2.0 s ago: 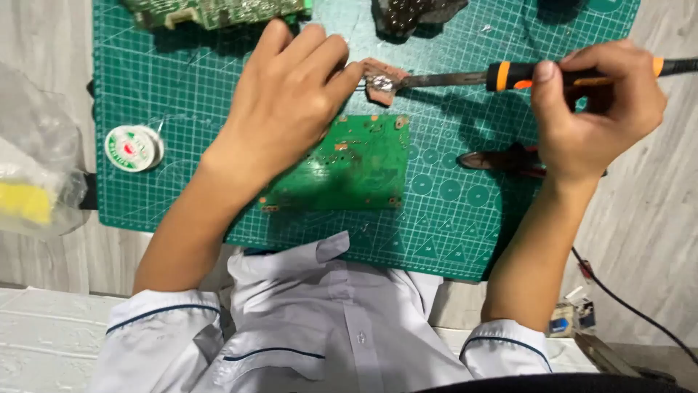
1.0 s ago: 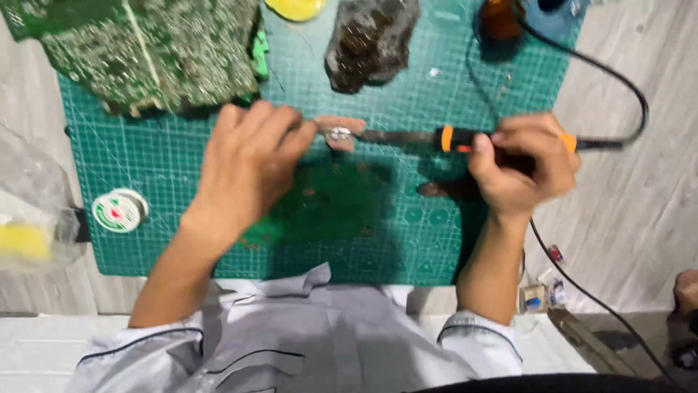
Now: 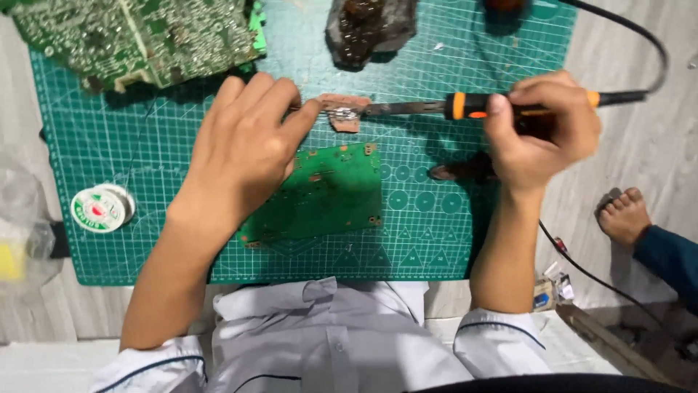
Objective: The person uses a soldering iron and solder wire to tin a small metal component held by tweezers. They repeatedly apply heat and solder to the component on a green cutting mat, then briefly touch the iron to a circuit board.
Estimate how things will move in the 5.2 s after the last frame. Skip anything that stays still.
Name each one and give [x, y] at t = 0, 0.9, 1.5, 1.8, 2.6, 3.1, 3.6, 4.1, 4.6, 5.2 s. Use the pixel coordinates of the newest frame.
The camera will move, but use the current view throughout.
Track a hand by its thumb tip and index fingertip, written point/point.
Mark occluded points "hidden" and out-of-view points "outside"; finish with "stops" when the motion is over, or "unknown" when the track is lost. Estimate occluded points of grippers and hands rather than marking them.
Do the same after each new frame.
thin metal tweezers: [299, 107] [298, 113] [298, 117] [296, 116] [292, 117] [293, 117] [278, 111] stops
left hand: [284, 105]/[311, 98] [285, 109]/[310, 106] [283, 120]/[309, 108] [279, 118]/[310, 107] [276, 105]/[307, 107] [281, 105]/[306, 109] [258, 102]/[289, 104] [253, 99]/[287, 106] [253, 98]/[285, 108] [245, 106]/[290, 107]
right hand: [500, 93]/[520, 98] [503, 90]/[524, 96] [497, 95]/[518, 102] [496, 94]/[517, 102] [497, 95]/[522, 99] [514, 90]/[533, 98] [499, 94]/[524, 100] [500, 92]/[520, 98] [503, 94]/[523, 100] [495, 92]/[517, 100]

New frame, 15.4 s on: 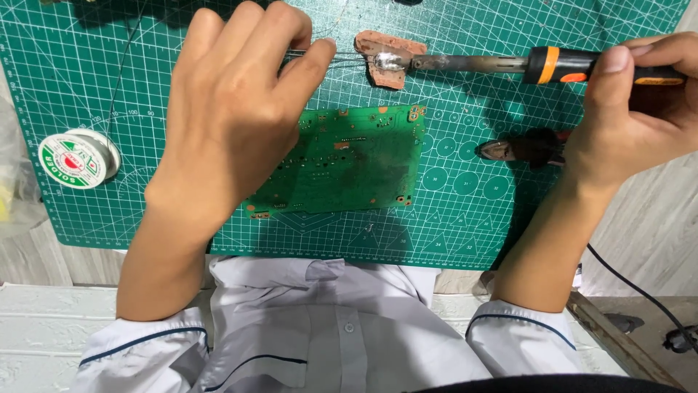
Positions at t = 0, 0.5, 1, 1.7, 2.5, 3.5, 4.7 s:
black and orange soldering iron: [549, 64] [546, 67] [547, 67] [546, 66] [543, 64] [550, 65] [569, 68]
thin metal tweezers: [298, 52] [299, 54] [301, 55] [332, 62] [293, 53] stops
left hand: [268, 34]/[308, 53] [273, 32]/[311, 52] [271, 34]/[315, 53] [253, 63]/[320, 51] [271, 52]/[314, 60] [270, 54]/[310, 56] [273, 74]/[309, 61]
right hand: [620, 44]/[631, 59] [617, 45]/[628, 60] [619, 48]/[630, 62] [618, 46]/[630, 58] [614, 45]/[628, 57] [620, 45]/[620, 59] [646, 52]/[635, 67]

